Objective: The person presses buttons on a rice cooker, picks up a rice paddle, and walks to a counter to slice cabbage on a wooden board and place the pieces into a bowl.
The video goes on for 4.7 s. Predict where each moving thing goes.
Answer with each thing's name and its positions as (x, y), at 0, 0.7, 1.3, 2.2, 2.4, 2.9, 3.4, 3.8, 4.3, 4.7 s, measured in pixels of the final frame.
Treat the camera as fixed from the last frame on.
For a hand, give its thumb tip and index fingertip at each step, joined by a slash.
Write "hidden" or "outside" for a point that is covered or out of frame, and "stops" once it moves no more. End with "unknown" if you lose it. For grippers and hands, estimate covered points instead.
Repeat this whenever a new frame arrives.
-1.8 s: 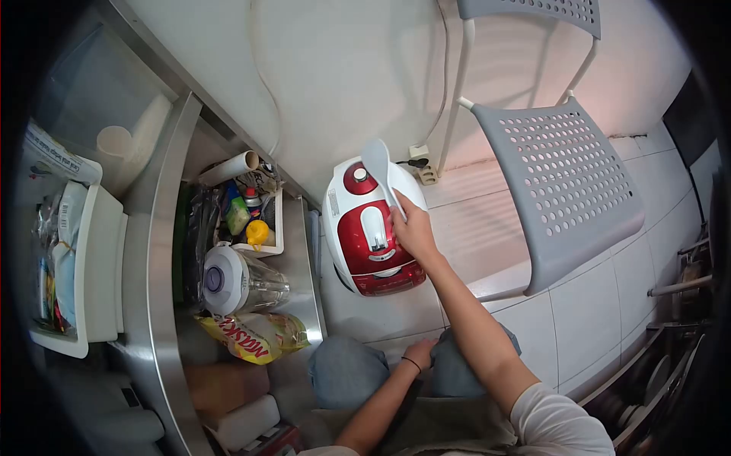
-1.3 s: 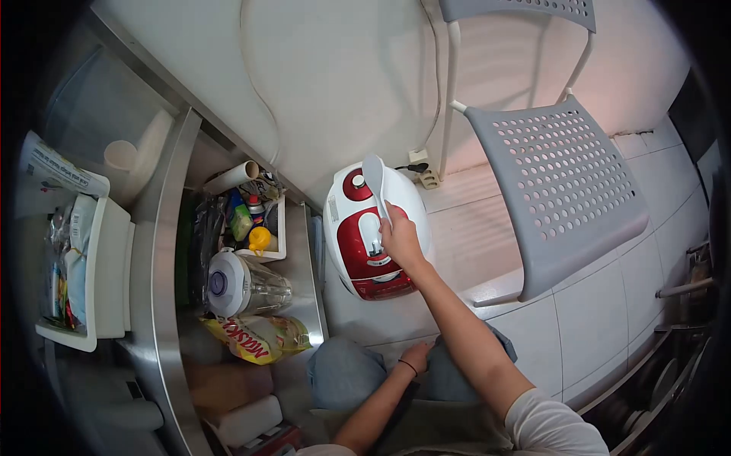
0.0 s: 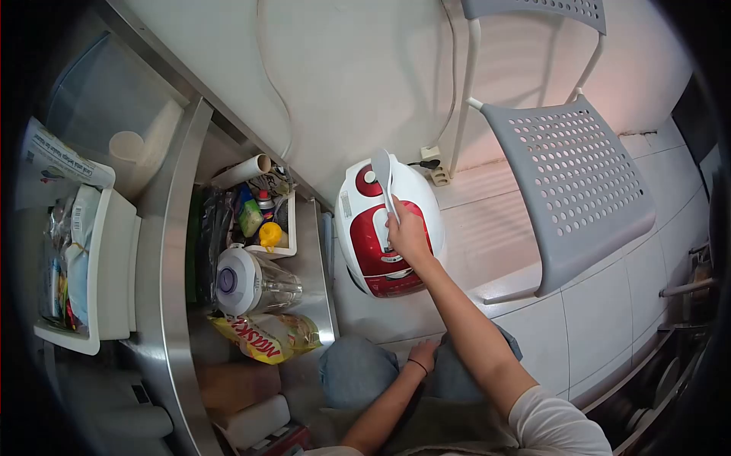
white plastic rice paddle: (386, 189) (387, 187) (387, 187) (387, 187) (388, 188) (386, 192) (419, 174) (483, 190) (567, 270) (661, 298)
left hand: (432, 358)/(434, 346) (433, 356)/(433, 347) (434, 358)/(441, 343) (432, 358)/(442, 342) (433, 357)/(442, 343) (431, 355)/(437, 347) (448, 361)/(458, 348) (457, 331)/(463, 320) (377, 249)/(397, 235) (382, 248)/(401, 218)
right hand: (391, 214)/(392, 194) (393, 213)/(393, 193) (395, 213)/(395, 194) (394, 215)/(394, 197) (394, 215)/(394, 197) (392, 218)/(391, 199) (428, 209)/(430, 187) (488, 230)/(490, 206) (564, 322)/(564, 284) (653, 317)/(657, 290)

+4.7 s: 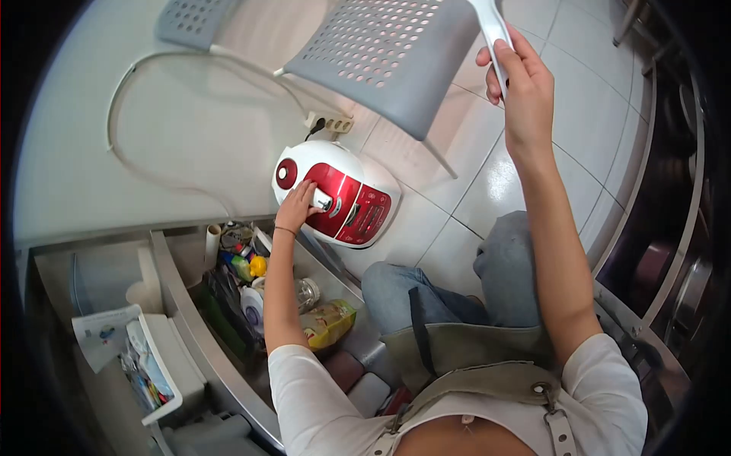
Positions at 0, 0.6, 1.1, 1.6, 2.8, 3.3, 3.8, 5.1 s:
white plastic rice paddle: (489, 21) (519, 23) (478, 40) (471, 41) (422, 46) (405, 51) (347, 104) (340, 174)
left hand: (321, 210)/(313, 181) (321, 211)/(316, 181) (321, 212)/(320, 185) (321, 211)/(321, 184) (323, 189)/(314, 172) (317, 182)/(316, 177) (393, 219)/(394, 213) (442, 236)/(437, 225)
right hand: (495, 43)/(484, 22) (527, 36)/(510, 13) (483, 43)/(467, 24) (475, 46)/(461, 27) (428, 57)/(418, 38) (410, 69)/(407, 46) (362, 138)/(360, 113) (357, 187)/(351, 180)

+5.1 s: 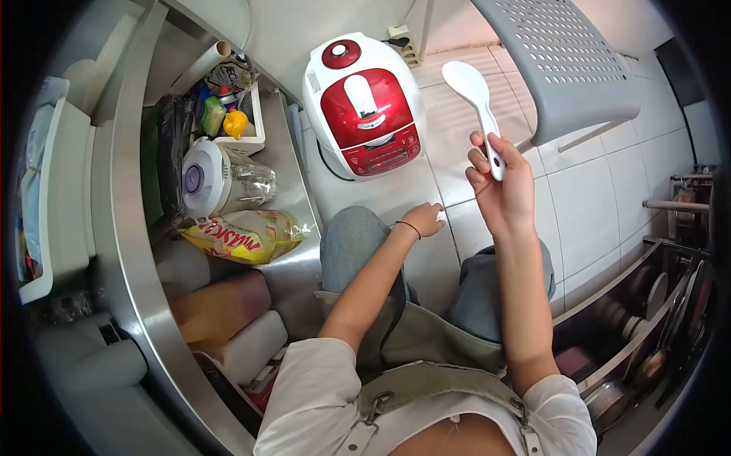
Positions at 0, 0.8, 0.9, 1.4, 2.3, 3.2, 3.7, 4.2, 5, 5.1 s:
white plastic rice paddle: (482, 109) (478, 110) (478, 110) (463, 107) hidden (469, 112) (482, 117) (465, 114) (452, 101) (454, 98)
left hand: (442, 224)/(441, 210) (393, 143)/(389, 119) (377, 121)/(371, 97) (372, 120)/(372, 94) (373, 124)/(374, 90) (379, 111)/(373, 86) (381, 109)/(372, 84) (378, 107)/(361, 75) (421, 162)/(418, 151) (451, 196)/(449, 185)
right hand: (493, 137)/(482, 123) (495, 140)/(489, 133) (498, 143)/(492, 137) (496, 142)/(493, 144) unknown

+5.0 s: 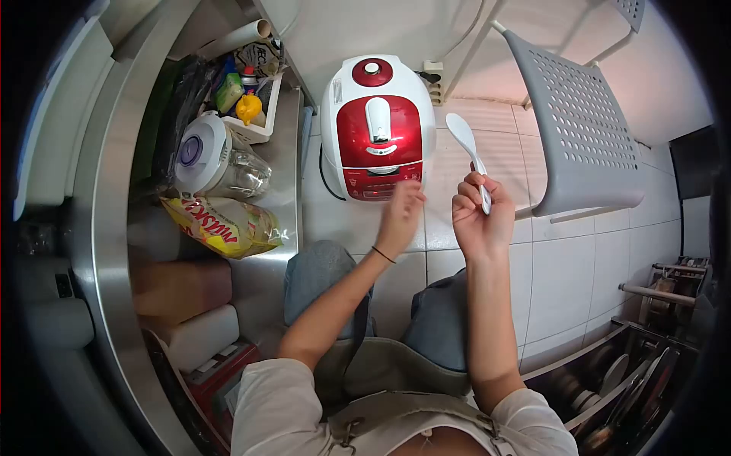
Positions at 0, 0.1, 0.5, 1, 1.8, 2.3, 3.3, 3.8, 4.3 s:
white plastic rice paddle: (471, 153) (474, 151) (454, 147) (427, 144) (441, 142) (440, 145) (438, 142) (470, 150) (470, 151)
left hand: (420, 202)/(420, 191) (438, 243)/(439, 231) (430, 267)/(430, 248) (423, 273)/(424, 255) (421, 268)/(423, 249) (420, 271)/(423, 250) (419, 262)/(420, 245) stops
right hand: (486, 178)/(482, 178) (488, 178)/(484, 178) (468, 172)/(462, 167) (444, 170)/(434, 159) (458, 162)/(455, 160) (458, 166)/(449, 155) (463, 169)/(453, 157) (493, 178)/(482, 164) (496, 184)/(480, 165)

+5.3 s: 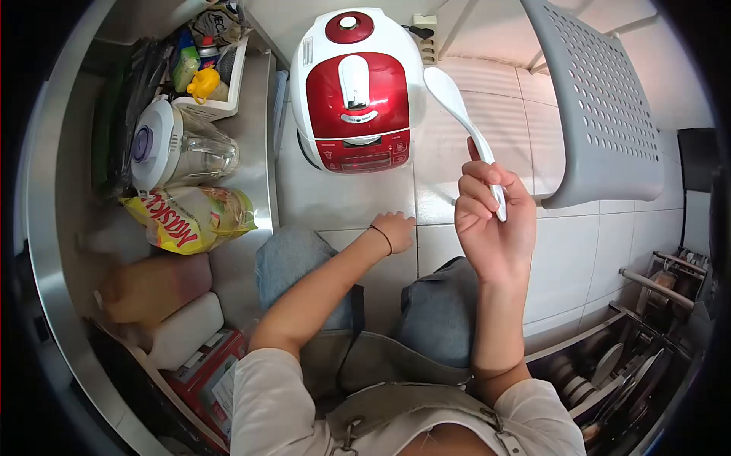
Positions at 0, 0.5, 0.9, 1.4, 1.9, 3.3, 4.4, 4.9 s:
white plastic rice paddle: (466, 122) (465, 121) (460, 121) (481, 115) (424, 218) hidden hidden hidden
left hand: (409, 242)/(408, 224) (407, 239)/(406, 221) (407, 238)/(406, 222) (405, 234)/(404, 226) (422, 329)/(412, 321) (658, 265)/(637, 265) unknown

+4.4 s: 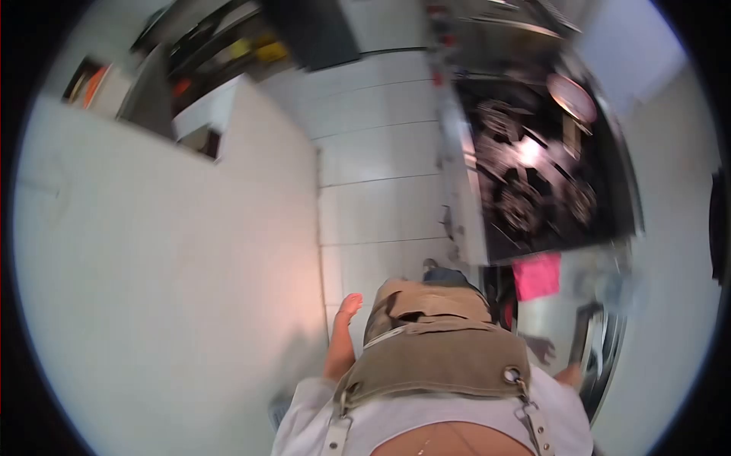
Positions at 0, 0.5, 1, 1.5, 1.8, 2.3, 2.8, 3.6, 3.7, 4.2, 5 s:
left hand: (361, 294)/(361, 294) (343, 250)/(344, 257) (308, 113)/(311, 118) (269, 66)/(272, 69) (265, 108)/(268, 113) (228, 99)/(231, 101) (179, 118)/(181, 121) (131, 169)/(131, 172) (131, 168)/(131, 172) stops
right hand: (573, 354)/(572, 358) (488, 163)/(490, 166) (434, 120)/(435, 125) (347, 18)/(350, 19) (286, 13)/(286, 15) (262, 59)/(265, 61) (206, 82)/(208, 83) (125, 159)/(123, 162) (124, 164)/(121, 167) (125, 169)/(124, 173) (131, 159)/(130, 164)

